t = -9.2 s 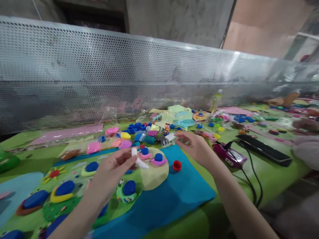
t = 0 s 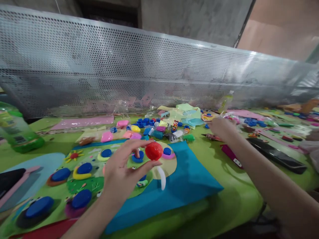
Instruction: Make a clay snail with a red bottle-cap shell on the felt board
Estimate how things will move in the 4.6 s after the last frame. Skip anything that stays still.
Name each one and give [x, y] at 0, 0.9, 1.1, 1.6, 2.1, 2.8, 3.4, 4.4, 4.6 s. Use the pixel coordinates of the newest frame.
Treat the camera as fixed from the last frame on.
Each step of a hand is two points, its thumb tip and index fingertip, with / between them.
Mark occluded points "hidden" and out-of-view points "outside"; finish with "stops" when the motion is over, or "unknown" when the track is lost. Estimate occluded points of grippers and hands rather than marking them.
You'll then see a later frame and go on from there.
red bottle cap: [154, 151] [155, 155] [158, 158] [164, 144] [165, 143] [163, 147] [161, 154] [164, 151] [164, 151]
white clay strip: [162, 177] [162, 177] [162, 177] [162, 177] [165, 178] [159, 161] [163, 163] [162, 158] [163, 156]
left hand: [157, 159]/[151, 144] [162, 163]/[152, 148] [165, 167]/[153, 153] [158, 155]/[149, 139] [163, 171]/[163, 169] [149, 164]/[156, 155] [150, 163]/[159, 155] [143, 154]/[153, 147] [144, 154]/[154, 143]
right hand: [204, 127]/[208, 125] [168, 144]/[157, 151] [170, 159]/[156, 155] [167, 147]/[162, 144] [167, 144]/[165, 142] [166, 150]/[164, 146] [165, 158]/[163, 152] [169, 155]/[166, 149] [167, 154]/[164, 150]

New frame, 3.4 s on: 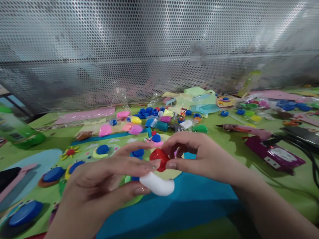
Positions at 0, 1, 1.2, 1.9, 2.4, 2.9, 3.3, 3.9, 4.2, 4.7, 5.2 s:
white clay strip: [157, 185] [157, 171] [158, 169] [151, 168] [145, 167] [140, 172] [144, 163] [142, 167] [144, 165] [143, 170] [143, 178]
left hand: [141, 175]/[149, 172] [132, 159]/[144, 151] [133, 160]/[147, 144] [162, 180]/[147, 143] [168, 190]/[133, 141] [162, 178]/[135, 175] [157, 174]/[140, 184] [164, 187]/[134, 186] [164, 186]/[142, 156] [130, 158]/[134, 176] [139, 158]/[133, 181]
right hand: [164, 166]/[163, 155] [169, 166]/[166, 153] [165, 164]/[164, 154] [159, 165]/[164, 151] [159, 166]/[165, 150] [160, 175]/[160, 159] [161, 167]/[164, 153] [160, 169]/[163, 154] [162, 165]/[161, 149] [160, 169]/[160, 150] [158, 171]/[158, 156]

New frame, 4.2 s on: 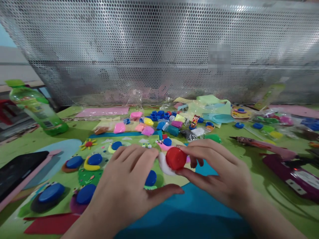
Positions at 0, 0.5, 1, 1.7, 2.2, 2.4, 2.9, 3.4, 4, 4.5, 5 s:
red bottle cap: [176, 158] [175, 161] [173, 163] [173, 165] [173, 167] [173, 166] [173, 165] [174, 164] [172, 168] [170, 171] [179, 158]
white clay strip: [165, 165] [165, 169] [165, 176] [165, 178] [163, 178] [162, 176] [162, 175] [161, 173] [159, 176] [157, 179] [166, 167]
left hand: [181, 189]/[161, 156] [153, 157]/[152, 174] [159, 158]/[152, 179] [159, 162]/[154, 183] [154, 162]/[159, 172] [153, 161]/[158, 168] [155, 159]/[148, 181] [152, 164]/[152, 181] [151, 156]/[144, 182] [154, 161]/[142, 184] [185, 193]/[156, 173]
right hand: [180, 169]/[181, 152] [178, 172]/[179, 154] [175, 174]/[177, 159] [176, 177]/[178, 162] [177, 178]/[178, 161] [177, 178]/[178, 161] [176, 178]/[179, 160] [177, 178]/[179, 159] [176, 182]/[176, 162] [174, 182]/[176, 165] [181, 171]/[185, 156]

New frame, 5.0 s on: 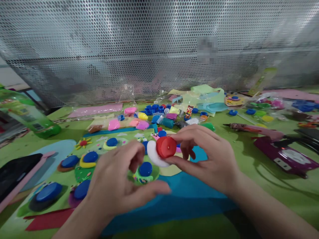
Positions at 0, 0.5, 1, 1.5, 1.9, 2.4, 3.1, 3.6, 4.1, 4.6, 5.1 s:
red bottle cap: [166, 147] [164, 155] [172, 140] [169, 143] [168, 143] [168, 144] [162, 151] [164, 149] [161, 152] [161, 150] [160, 154]
white clay strip: [155, 156] [154, 167] [162, 149] [157, 149] [157, 149] [156, 150] [151, 155] [152, 152] [150, 158] [153, 159] [153, 163]
left hand: [172, 178]/[146, 163] [172, 169]/[147, 134] [172, 171]/[144, 163] [167, 162]/[152, 163] [158, 163]/[148, 173] [163, 168]/[144, 176] [153, 153]/[142, 170] [151, 155]/[141, 170] [144, 152]/[140, 169] [162, 163]/[151, 127] [165, 170]/[159, 128]
right hand: [169, 159]/[172, 144] [167, 165]/[174, 152] [172, 149]/[177, 137] [172, 156]/[175, 141] [171, 153]/[175, 141] [169, 155]/[174, 143] [164, 163]/[167, 146] [164, 163]/[169, 146] [165, 166]/[167, 147] [165, 160]/[168, 148] [164, 164]/[168, 152]

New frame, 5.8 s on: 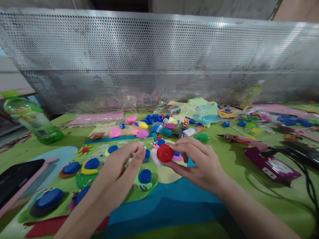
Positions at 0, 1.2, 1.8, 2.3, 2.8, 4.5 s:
red bottle cap: [165, 153] [173, 170] stops
white clay strip: [156, 158] [172, 179] stops
clear bag of white clay: [189, 133] [189, 133] [189, 133] [189, 133] [189, 133] [170, 184]
left hand: [146, 149]/[145, 163] [67, 107]/[68, 106] outside unknown
right hand: [167, 163]/[171, 151] [176, 172]/[177, 167] [193, 131]/[192, 135] [192, 132]/[193, 126] [191, 125]/[193, 122] [182, 152]/[177, 165]

